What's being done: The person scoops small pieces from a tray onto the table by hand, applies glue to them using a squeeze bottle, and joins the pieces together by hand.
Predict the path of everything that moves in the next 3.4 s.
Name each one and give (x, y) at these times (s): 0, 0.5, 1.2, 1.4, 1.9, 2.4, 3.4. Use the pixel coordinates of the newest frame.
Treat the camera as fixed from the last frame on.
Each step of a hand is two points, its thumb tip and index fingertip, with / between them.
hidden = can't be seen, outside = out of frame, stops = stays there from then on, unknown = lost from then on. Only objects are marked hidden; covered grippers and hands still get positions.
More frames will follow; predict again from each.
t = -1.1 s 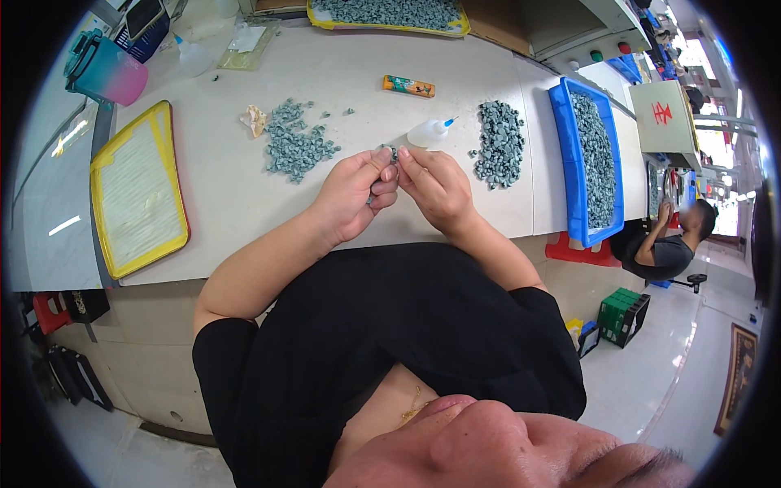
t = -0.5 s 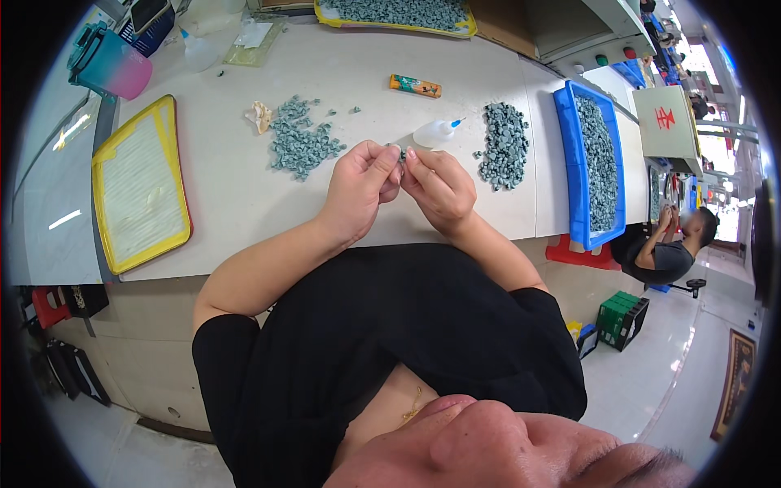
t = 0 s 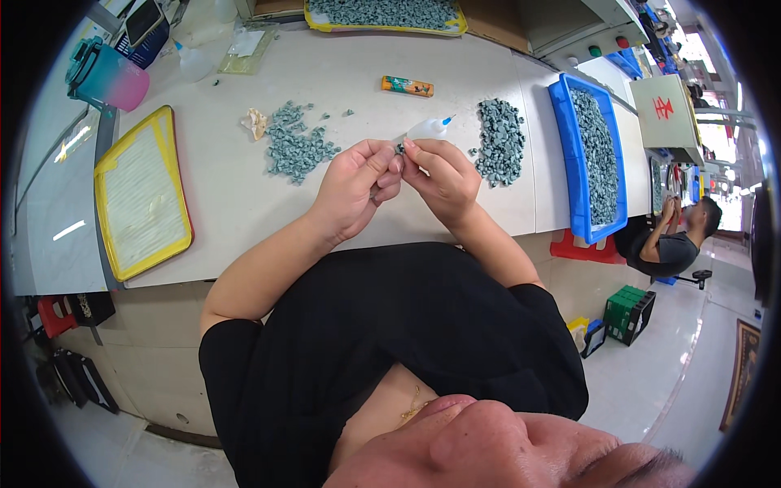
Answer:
white squeeze glue bottle with blue tip: (427, 131) (427, 131) (427, 131) (427, 131) (427, 131) (427, 131) (451, 142)
left hand: (388, 146)/(393, 157) (386, 147)/(391, 164) (388, 152)/(389, 161) (391, 155)/(392, 163) (385, 157)/(384, 165) (365, 144)/(371, 143) (378, 141)/(392, 144)
right hand: (404, 157)/(409, 144) (411, 160)/(413, 142) (402, 167)/(406, 155) (406, 164)/(409, 152) (501, 151)/(507, 134) (460, 147)/(466, 121) (445, 152)/(451, 125)

